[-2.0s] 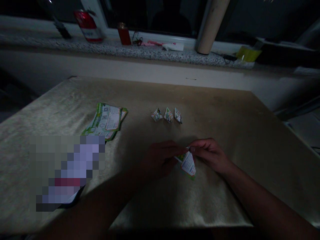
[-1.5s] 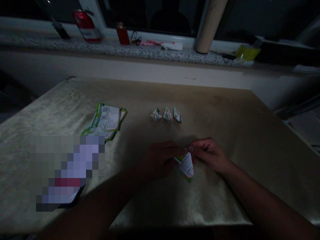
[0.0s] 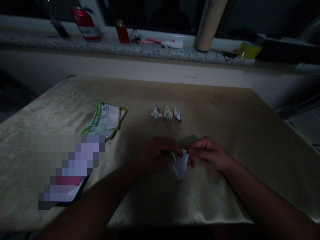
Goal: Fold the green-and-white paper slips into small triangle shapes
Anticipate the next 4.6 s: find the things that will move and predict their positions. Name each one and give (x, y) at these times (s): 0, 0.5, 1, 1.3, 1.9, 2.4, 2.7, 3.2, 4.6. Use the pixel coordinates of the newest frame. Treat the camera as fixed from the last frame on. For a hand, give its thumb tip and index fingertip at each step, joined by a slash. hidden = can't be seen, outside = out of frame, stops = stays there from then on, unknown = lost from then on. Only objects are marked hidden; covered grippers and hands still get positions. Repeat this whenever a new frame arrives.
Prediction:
green-and-white folded paper slip: (181, 163) (178, 145) (176, 141) (176, 142) (179, 146) (179, 146) (179, 146) (179, 146) (177, 142)
left hand: (181, 156)/(183, 160) (174, 136)/(176, 133) (178, 134)/(177, 142) (180, 135)/(178, 143) (182, 138)/(182, 146) (182, 139)/(180, 147) (182, 139)/(181, 148) (181, 139)/(180, 148) (184, 145)/(181, 147)
right hand: (188, 152)/(188, 162) (189, 141)/(187, 151) (185, 145)/(183, 152) (186, 143)/(184, 152) (186, 144)/(186, 154) (185, 145)/(186, 155) (185, 146)/(187, 157) (184, 148)/(186, 156) (187, 150)/(189, 153)

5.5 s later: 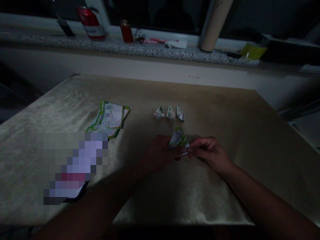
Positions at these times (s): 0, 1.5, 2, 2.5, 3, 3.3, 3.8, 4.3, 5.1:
green-and-white folded paper slip: (179, 141) (184, 152) (182, 149) (180, 148) (181, 147) (181, 147) (181, 148) (180, 148) (178, 147)
left hand: (188, 150)/(182, 156) (189, 165)/(182, 167) (188, 158)/(182, 159) (178, 150)/(176, 145) (179, 155)/(178, 155) (179, 156)/(179, 154) (180, 156)/(178, 155) (180, 156)/(179, 153) (178, 155)/(174, 144)
right hand: (188, 150)/(189, 153) (199, 135)/(196, 139) (186, 144)/(187, 147) (185, 146)/(186, 141) (184, 152)/(191, 154) (184, 146)/(189, 149) (183, 139)/(190, 144) (183, 156)/(183, 150) (183, 155)/(182, 140)

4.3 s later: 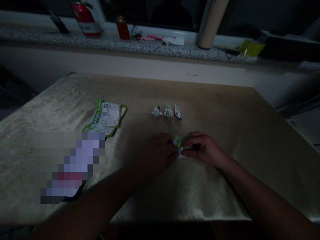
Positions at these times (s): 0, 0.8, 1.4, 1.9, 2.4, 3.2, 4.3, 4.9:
left hand: (178, 154)/(177, 151) (177, 153)/(172, 142) (176, 154)/(173, 140) (175, 155)/(173, 139) (175, 155)/(178, 143) (171, 155)/(175, 142) (169, 149)/(172, 142) (170, 152)/(174, 134)
right hand: (182, 154)/(182, 148) (182, 153)/(180, 138) (175, 147)/(177, 135) (184, 152)/(182, 138) (182, 152)/(181, 146) (180, 155)/(177, 150) (165, 153)/(175, 152) (180, 151)/(184, 151)

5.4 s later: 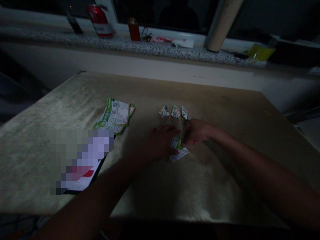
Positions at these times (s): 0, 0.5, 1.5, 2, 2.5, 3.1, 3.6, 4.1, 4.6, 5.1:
green-and-white folded paper slip: (178, 149) (178, 148) (180, 144) (181, 147) (179, 145) (179, 145) (177, 144) stops
left hand: (175, 151)/(179, 132) (176, 150)/(179, 131) (179, 145)/(175, 142) (179, 160)/(177, 147) (177, 154)/(177, 149) (177, 150)/(173, 150) (174, 146)/(169, 147) (173, 146)/(166, 146) (173, 145)/(166, 146) (178, 146)/(165, 146)
right hand: (183, 147)/(188, 144) (176, 139)/(181, 138) (181, 153)/(182, 146) (185, 156)/(183, 149) (186, 155)/(183, 150) (185, 150)/(184, 149) (183, 145)/(186, 147) (183, 145)/(186, 148) (181, 146)/(186, 147) (178, 146)/(184, 147)

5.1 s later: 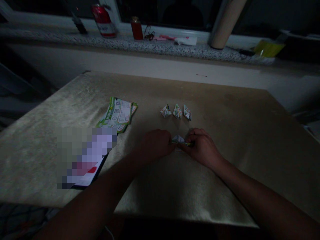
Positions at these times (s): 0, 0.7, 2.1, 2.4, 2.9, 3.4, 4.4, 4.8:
left hand: (179, 145)/(167, 145) (167, 145)/(162, 146) (173, 145)/(167, 142) (173, 145)/(167, 142) (172, 145)/(171, 142) (173, 146)/(169, 142) (169, 144)/(163, 142) (163, 144)/(162, 141)
right hand: (180, 145)/(186, 147) (180, 145)/(187, 147) (187, 143)/(193, 147) (190, 139)/(194, 146) (187, 145)/(192, 147) (190, 144)/(193, 140) (186, 144)/(193, 141) (196, 142)/(199, 141)

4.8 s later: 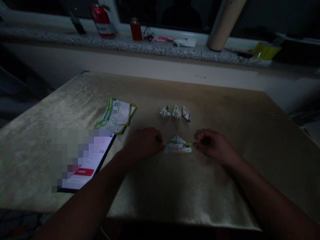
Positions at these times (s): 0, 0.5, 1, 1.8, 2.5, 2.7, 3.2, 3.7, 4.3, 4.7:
green-and-white folded paper slip: (178, 145) (178, 143) (180, 141) (177, 150) (176, 151) (177, 151) (176, 150) (184, 151) (187, 154) (187, 157)
left hand: (162, 145)/(161, 143) (173, 149)/(169, 145) (171, 145)/(171, 143) (171, 152)/(170, 153) (173, 153)/(170, 150) (175, 154)/(170, 150) (169, 150)/(168, 148) (174, 143)/(173, 144) (184, 152)/(184, 151) (185, 155)/(185, 154)
right hand: (195, 144)/(198, 142) (183, 149)/(181, 140) (190, 142)/(188, 141) (180, 160)/(177, 157) (180, 160)/(176, 158) (180, 160)/(176, 158) (180, 160)/(176, 157) (195, 146)/(188, 141) (200, 143)/(193, 140) (199, 143)/(193, 142)

